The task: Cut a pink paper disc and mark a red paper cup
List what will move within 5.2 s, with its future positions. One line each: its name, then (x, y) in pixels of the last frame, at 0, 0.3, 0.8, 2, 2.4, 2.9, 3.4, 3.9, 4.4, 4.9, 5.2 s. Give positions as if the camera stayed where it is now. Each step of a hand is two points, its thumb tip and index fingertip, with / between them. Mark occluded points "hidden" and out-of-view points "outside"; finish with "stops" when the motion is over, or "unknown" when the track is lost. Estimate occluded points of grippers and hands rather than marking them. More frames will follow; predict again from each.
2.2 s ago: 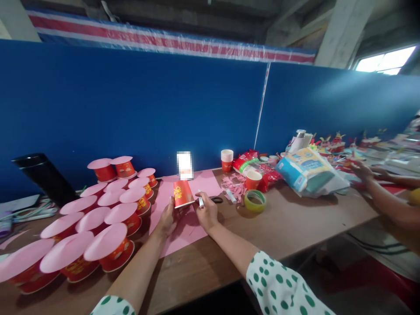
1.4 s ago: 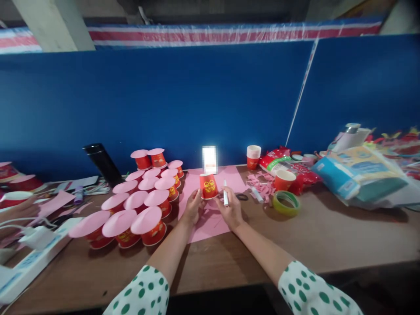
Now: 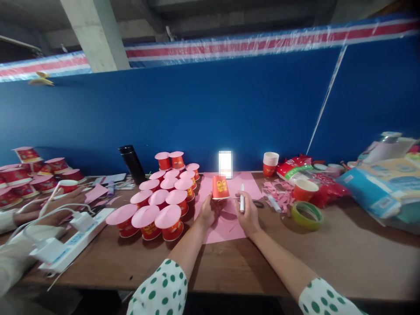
left hand: (212, 191)/(219, 191) (208, 191)/(219, 193) (208, 189)/(220, 192) (221, 195)/(220, 191) stops

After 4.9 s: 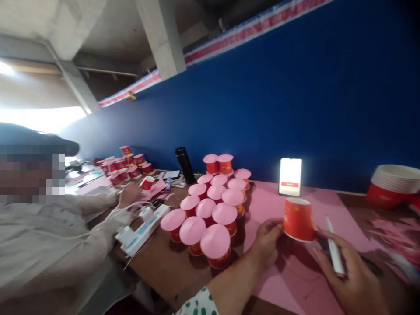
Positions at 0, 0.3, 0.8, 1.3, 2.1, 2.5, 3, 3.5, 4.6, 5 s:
red paper cup with gold print: (299, 220) (296, 219) (302, 219) (305, 221) (301, 219) (273, 201) (285, 209) (290, 213) (270, 215) (283, 219)
white marker pen: (334, 249) (332, 250) (339, 248) (341, 247) (342, 249) (326, 250) (331, 248) (333, 249) (349, 257) (341, 261)
left hand: (284, 224)/(283, 220) (279, 220)/(280, 218) (288, 225)/(286, 219) (295, 228)/(291, 223) (305, 241)/(291, 221) (277, 220)/(267, 205) (292, 229)/(274, 209) (295, 230)/(279, 215) (267, 219)/(285, 219) (272, 221)/(296, 230)
right hand: (323, 259)/(327, 240) (319, 252)/(319, 236) (322, 247)/(325, 233) (320, 246)/(331, 232) (324, 250)/(331, 232) (321, 253)/(314, 236) (324, 252)/(319, 234) (324, 251)/(320, 234) (340, 257)/(329, 240) (325, 259)/(322, 244)

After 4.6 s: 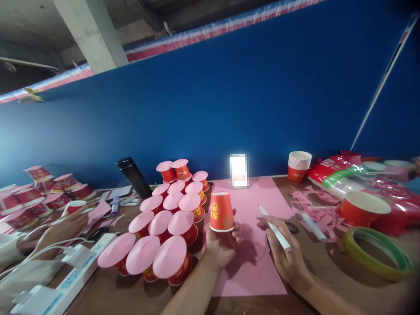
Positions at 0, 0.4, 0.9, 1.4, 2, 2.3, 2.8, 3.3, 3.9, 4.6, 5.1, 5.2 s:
red paper cup with gold print: (222, 212) (232, 212) (234, 207) (238, 207) (238, 207) (241, 209) (245, 212) stops
white marker pen: (276, 229) (271, 235) (270, 236) (275, 235) (272, 247) (273, 240) (276, 242) (280, 236) stops
left hand: (219, 217)/(234, 212) (223, 217)/(242, 219) (223, 215)/(235, 214) (227, 216)/(234, 215) (229, 218)/(238, 215) (237, 222)/(241, 216) (245, 227)/(240, 215) (249, 229)/(241, 215) (249, 229)/(241, 215) (248, 229)/(241, 214) (241, 224)/(242, 215) (241, 224)/(241, 216)
right hand: (270, 231)/(263, 220) (262, 237)/(258, 225) (264, 239)/(258, 229) (272, 239)/(263, 223) (270, 251)/(261, 236) (270, 241)/(262, 231) (269, 239)/(263, 235) (273, 234)/(267, 234) stops

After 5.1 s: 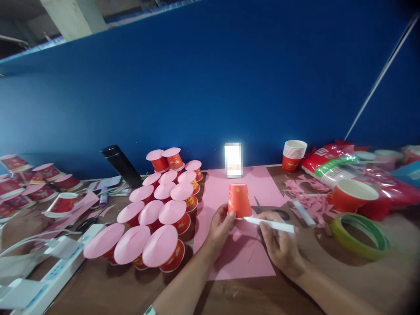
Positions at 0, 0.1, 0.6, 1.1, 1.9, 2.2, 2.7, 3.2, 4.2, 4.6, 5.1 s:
red paper cup with gold print: (240, 201) (238, 201) (238, 201) (238, 202) (225, 198) (218, 199) (225, 198) (227, 197) (230, 198) (231, 199) (228, 201)
white marker pen: (270, 224) (270, 224) (270, 224) (273, 224) (273, 222) (272, 223) (265, 225) (263, 223) (258, 229) (257, 232) (259, 233)
left hand: (234, 212)/(235, 204) (234, 212)/(234, 204) (234, 212)/(235, 205) (234, 211)/(234, 204) (212, 204)/(226, 205) (211, 203)/(226, 207) (213, 202)/(230, 203) (217, 203)/(233, 207) (226, 212)/(234, 202) (218, 202)/(233, 200) (214, 201)/(231, 201)
right hand: (263, 222)/(257, 223) (263, 222)/(257, 223) (263, 222)/(257, 223) (266, 222)/(260, 219) (264, 222)/(259, 211) (265, 222)/(258, 212) (259, 226)/(252, 214) (254, 224)/(249, 211) (253, 233)/(244, 217) (254, 235)/(243, 219) (253, 235)/(245, 221)

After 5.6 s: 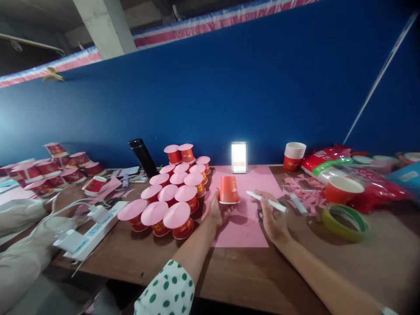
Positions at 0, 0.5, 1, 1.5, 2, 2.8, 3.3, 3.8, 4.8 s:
white marker pen: (266, 201) (257, 208) (254, 208) (253, 208) (254, 207) (256, 207) (257, 207) (258, 206) (260, 205)
right hand: (262, 198)/(254, 195) (251, 206)/(248, 206) (247, 207)/(243, 205) (248, 207)/(242, 205) (247, 206)/(244, 206) (250, 205)/(246, 208) (250, 205)/(247, 209) (252, 204)/(249, 209) (255, 202)/(252, 210)

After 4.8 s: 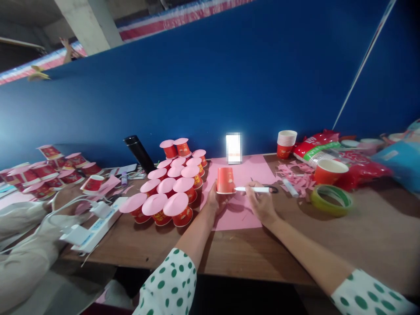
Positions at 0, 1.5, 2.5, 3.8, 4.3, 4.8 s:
red paper cup with gold print: (225, 180) (225, 181) (231, 185) (236, 186) stops
left hand: (218, 179)/(228, 180) (219, 178)/(228, 180) (222, 178)/(240, 181) (226, 179)/(239, 180) stops
right hand: (248, 186)/(246, 194) (248, 186)/(246, 193) (244, 186)/(244, 174) (244, 186)/(248, 172) stops

